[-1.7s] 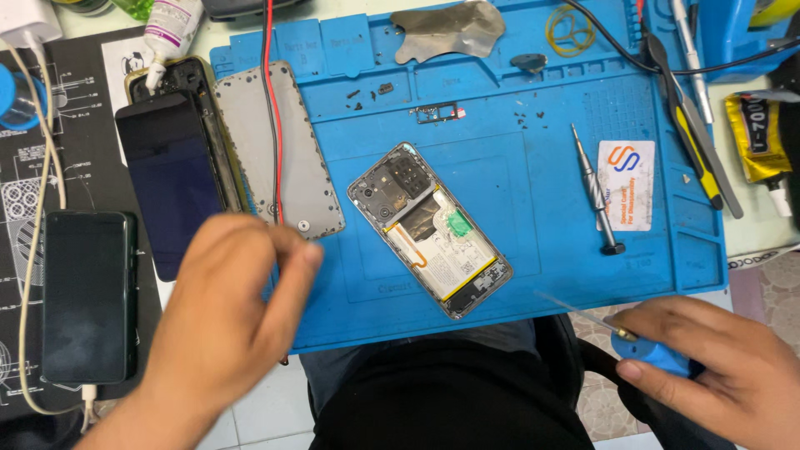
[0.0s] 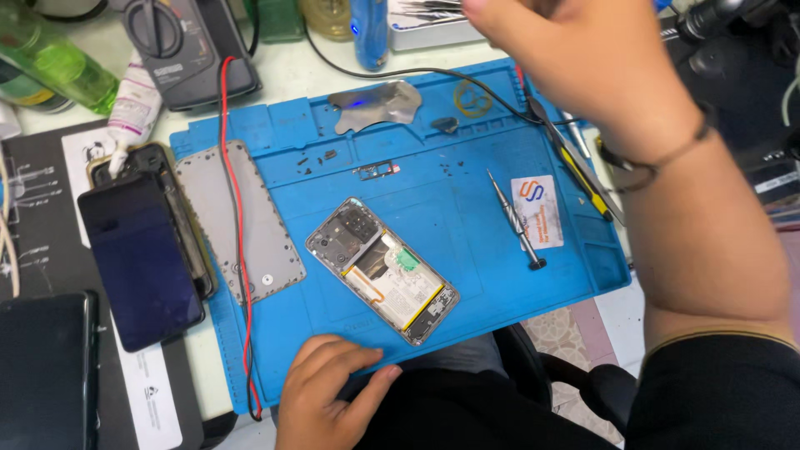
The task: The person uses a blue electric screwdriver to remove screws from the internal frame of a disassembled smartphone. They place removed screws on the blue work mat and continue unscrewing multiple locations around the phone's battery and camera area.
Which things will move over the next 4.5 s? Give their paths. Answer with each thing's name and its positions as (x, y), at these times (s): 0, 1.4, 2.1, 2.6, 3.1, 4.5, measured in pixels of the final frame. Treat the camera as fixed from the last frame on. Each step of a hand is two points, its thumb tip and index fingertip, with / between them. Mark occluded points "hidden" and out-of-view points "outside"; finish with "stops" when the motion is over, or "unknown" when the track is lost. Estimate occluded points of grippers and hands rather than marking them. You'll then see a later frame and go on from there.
silver craft knife: (579, 141) (579, 141) (579, 141) (579, 141) (579, 141) (450, 260)
black tweezers: (431, 10) (431, 10) outside outside hidden (606, 132)
left hand: (394, 374)/(375, 357) (389, 342)/(369, 334) (376, 334)/(374, 329) unknown

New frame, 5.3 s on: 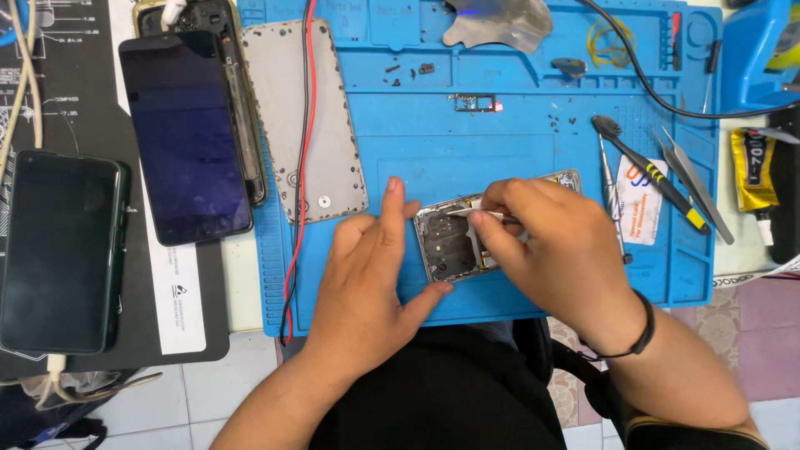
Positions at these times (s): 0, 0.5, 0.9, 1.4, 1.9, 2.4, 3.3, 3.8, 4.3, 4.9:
silver craft knife: (515, 220) (512, 224) (507, 227) (511, 243) (515, 247) (521, 266) (526, 291) (527, 280) (528, 262) (577, 223)
left hand: (443, 291)/(389, 181) (439, 286)/(368, 174) (439, 286)/(366, 175) (441, 285)/(369, 178) (442, 288)/(376, 182) (436, 294)/(385, 190) (435, 297)/(384, 194) (436, 299)/(399, 206) (437, 297)/(408, 209) (439, 312)/(415, 216)
right hand: (475, 222)/(485, 210) (437, 215)/(460, 220) (432, 211)/(451, 221) (433, 227)/(455, 239) (434, 229)/(460, 247) (436, 245)/(460, 259) (445, 276)/(466, 285) (449, 282)/(469, 289) (454, 291)/(473, 287) (507, 294)/(498, 199)

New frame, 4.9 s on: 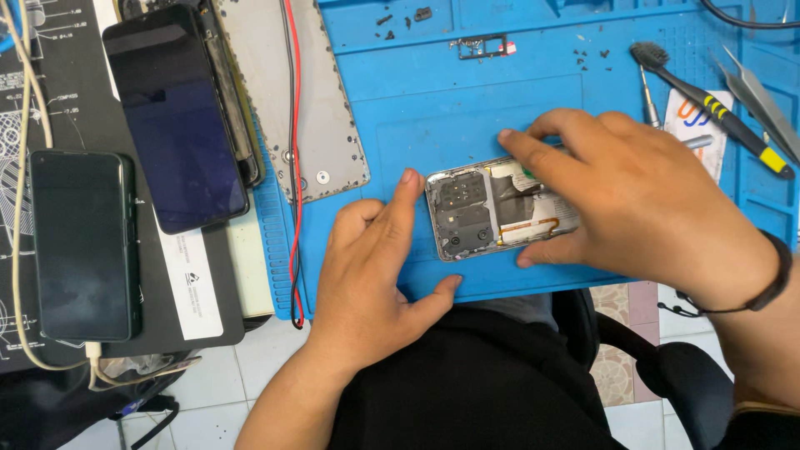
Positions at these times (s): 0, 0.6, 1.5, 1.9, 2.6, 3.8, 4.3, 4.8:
opened smartphone with exposed battery: (525, 204) (525, 240) (523, 228) (525, 229) (528, 234) (533, 234) (539, 241) (537, 243)
silver craft knife: (615, 167) (627, 247) (552, 185) (576, 195) (589, 235) (622, 300) (624, 309) (636, 332)
left hand: (450, 281)/(410, 172) (460, 268)/(385, 157) (498, 267)/(409, 148) (502, 266)/(414, 150) (503, 311)/(442, 166) (509, 311)/(484, 197) (527, 343)/(520, 245) (534, 338)/(516, 246)
right hand: (530, 258)/(511, 145) (502, 263)/(560, 188) (482, 183)/(505, 186) (486, 200)/(516, 207) (510, 252)/(523, 244) (534, 311)/(549, 297) (533, 302)/(553, 298) (540, 325)/(559, 322)

